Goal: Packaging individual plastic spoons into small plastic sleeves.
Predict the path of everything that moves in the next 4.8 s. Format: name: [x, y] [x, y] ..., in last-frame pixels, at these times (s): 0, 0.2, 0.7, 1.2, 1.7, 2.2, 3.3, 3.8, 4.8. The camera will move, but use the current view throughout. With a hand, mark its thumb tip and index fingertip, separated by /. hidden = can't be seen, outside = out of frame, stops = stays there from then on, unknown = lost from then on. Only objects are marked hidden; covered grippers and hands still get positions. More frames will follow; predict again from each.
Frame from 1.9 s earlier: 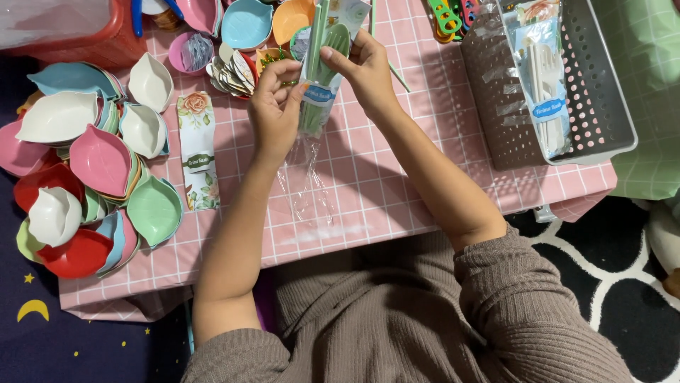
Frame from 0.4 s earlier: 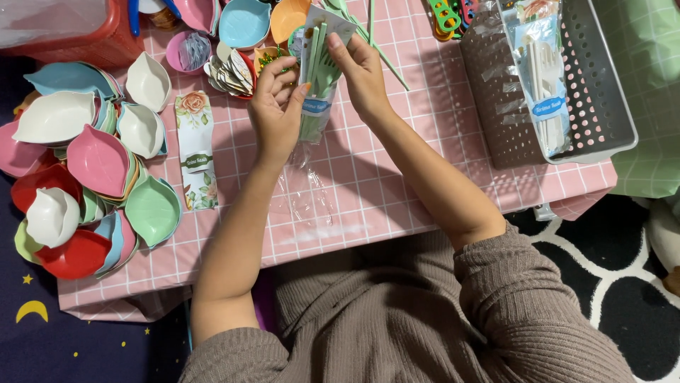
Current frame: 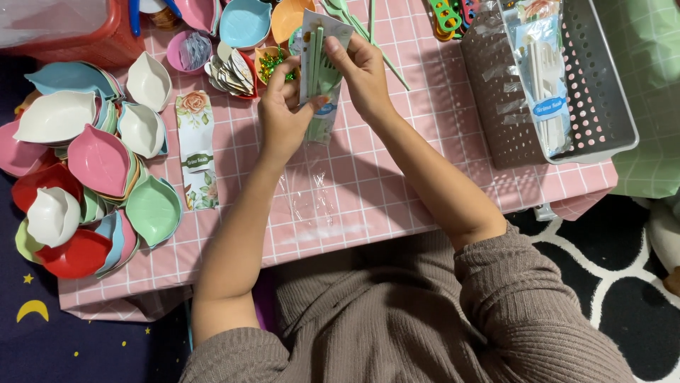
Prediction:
green cutlery set in clear sleeve with blue label: [322, 77] [324, 79] [316, 80] [326, 68] [382, 47] [354, 59] [347, 124] [343, 134] [344, 146]
left hand: [328, 98]/[301, 59] [329, 98]/[304, 60] [324, 91]/[294, 57] [332, 99]/[294, 53] [333, 128]/[343, 104] [342, 112]/[346, 98] [347, 131]/[346, 110] [347, 135]/[343, 110] [349, 139]/[344, 107]
right hand: [331, 41]/[320, 42] [343, 31]/[334, 48] [327, 55]/[324, 36] [337, 34]/[339, 27] outside [377, 10]/[379, 14] [363, 76]/[361, 53] [362, 84]/[355, 67] [356, 92]/[344, 84]

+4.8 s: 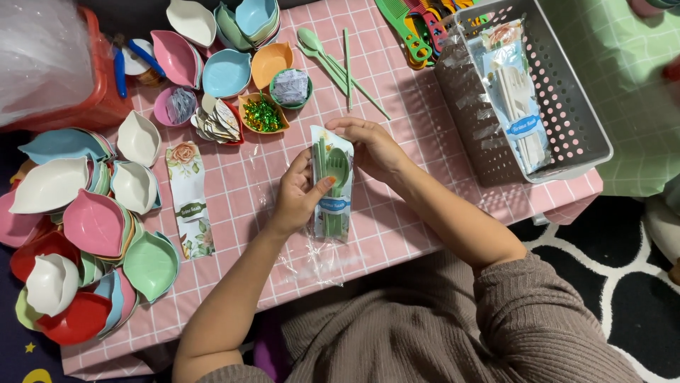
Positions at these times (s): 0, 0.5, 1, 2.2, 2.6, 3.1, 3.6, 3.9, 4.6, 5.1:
green cutlery set in clear sleeve with blue label: [333, 183] [328, 181] [324, 180] [321, 208] [322, 207] [332, 188] [334, 190] [330, 194] [333, 165] [322, 153]
left hand: [336, 178]/[329, 148] [330, 171]/[320, 140] [327, 169]/[314, 139] [322, 167]/[303, 128] [320, 164]/[298, 124] [333, 172]/[319, 141] [337, 175]/[334, 154] [332, 171]/[326, 148] [333, 177]/[332, 155] [321, 167]/[319, 149]
right hand: [339, 131]/[327, 124] [341, 123]/[324, 123] [328, 138]/[323, 112] [318, 150]/[318, 144] [317, 152]/[316, 145] [336, 124]/[333, 123] [343, 116]/[336, 126] [330, 132]/[330, 133] [367, 94]/[359, 102] [341, 78]/[345, 77]

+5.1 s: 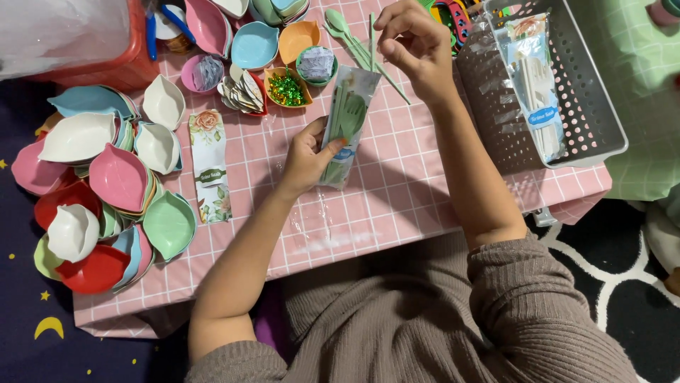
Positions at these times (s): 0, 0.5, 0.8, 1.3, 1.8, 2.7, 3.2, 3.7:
right hand: [381, 44]/[382, 46] [385, 54]/[390, 58] [387, 60]/[388, 58] [386, 55]/[392, 63] [381, 64]/[392, 62] [385, 55]/[397, 39] [391, 49]/[397, 34] [387, 45]/[395, 28]

